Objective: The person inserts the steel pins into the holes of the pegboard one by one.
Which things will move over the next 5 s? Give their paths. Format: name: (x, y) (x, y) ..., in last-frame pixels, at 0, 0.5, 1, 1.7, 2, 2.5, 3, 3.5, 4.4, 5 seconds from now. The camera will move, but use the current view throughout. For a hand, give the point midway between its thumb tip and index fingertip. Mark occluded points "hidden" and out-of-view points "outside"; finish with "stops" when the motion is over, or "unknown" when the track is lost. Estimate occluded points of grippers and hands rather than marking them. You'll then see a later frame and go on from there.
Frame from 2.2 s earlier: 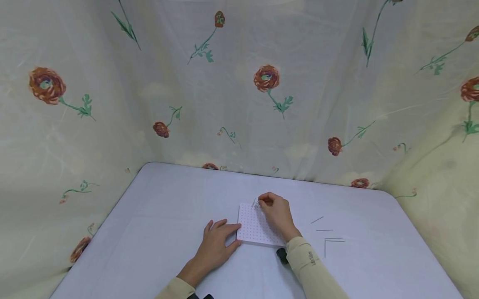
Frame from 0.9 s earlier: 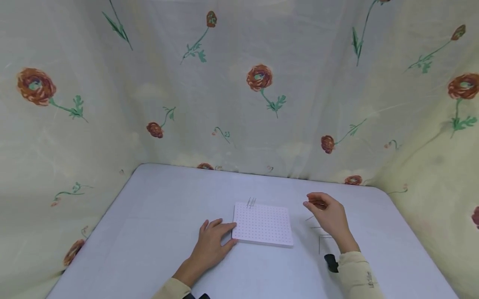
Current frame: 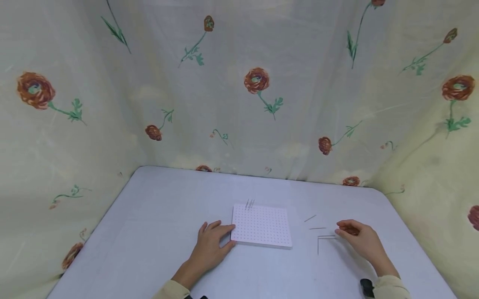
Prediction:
thin steel pin: (327, 239) (327, 239) (327, 239) (327, 239) (327, 239) (328, 239) (328, 239) (327, 237) (333, 230) (339, 223)
right hand: (335, 221) (337, 230) (337, 233) (335, 234) (335, 234) (333, 234) (334, 235) (334, 236) (339, 235) (341, 219)

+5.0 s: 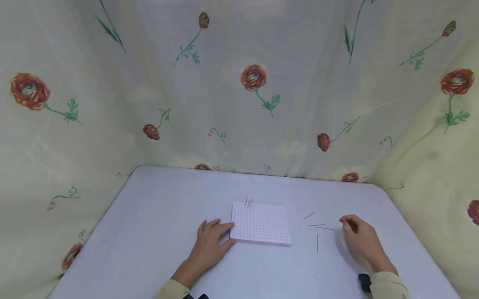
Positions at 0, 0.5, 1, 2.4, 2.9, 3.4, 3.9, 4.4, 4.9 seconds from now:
thin steel pin: (338, 220) (332, 223) (323, 224) (264, 209) (257, 206) (253, 204) stops
right hand: (340, 216) (338, 216) (330, 212) (271, 199) (265, 197) (260, 197) (258, 197) stops

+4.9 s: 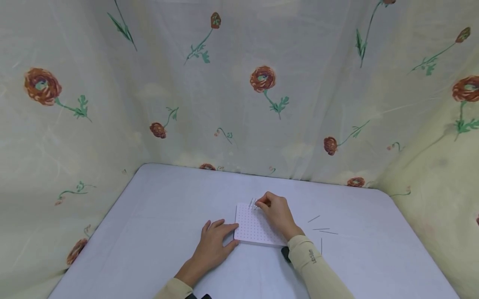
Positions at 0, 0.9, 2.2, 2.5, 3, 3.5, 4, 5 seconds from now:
right hand: (261, 200) (259, 200) (295, 202) (309, 205) (328, 211) (337, 218) (337, 224) (335, 227)

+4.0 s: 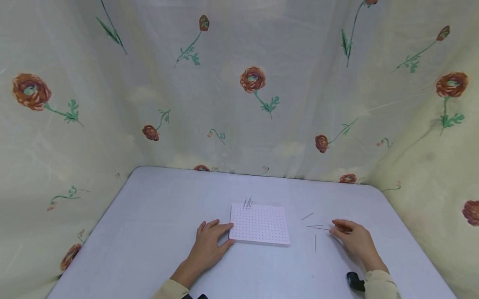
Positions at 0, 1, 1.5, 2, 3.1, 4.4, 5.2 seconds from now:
right hand: (330, 221) (328, 224) (328, 225) (329, 227) (331, 228) (335, 219) (332, 209)

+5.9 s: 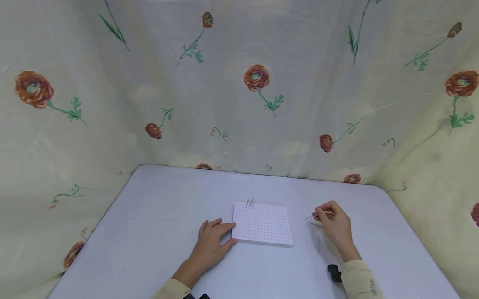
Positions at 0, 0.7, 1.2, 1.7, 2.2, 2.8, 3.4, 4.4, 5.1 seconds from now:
thin steel pin: (312, 218) (293, 210) (283, 208) (272, 206) (263, 205) (257, 203) stops
right hand: (318, 205) (299, 198) (289, 196) (278, 194) (269, 193) (263, 193) (260, 196) (259, 198) (265, 197)

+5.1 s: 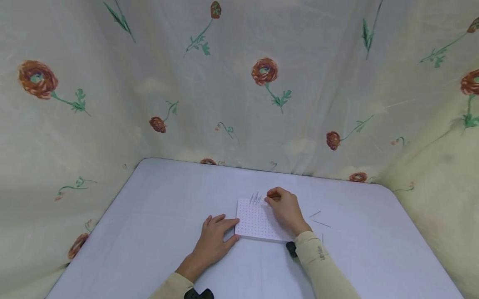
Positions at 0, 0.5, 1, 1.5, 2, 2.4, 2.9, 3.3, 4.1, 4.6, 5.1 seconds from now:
right hand: (270, 194) (282, 195) (296, 202) (313, 206) (328, 211) (332, 216) (333, 221) (332, 222) stops

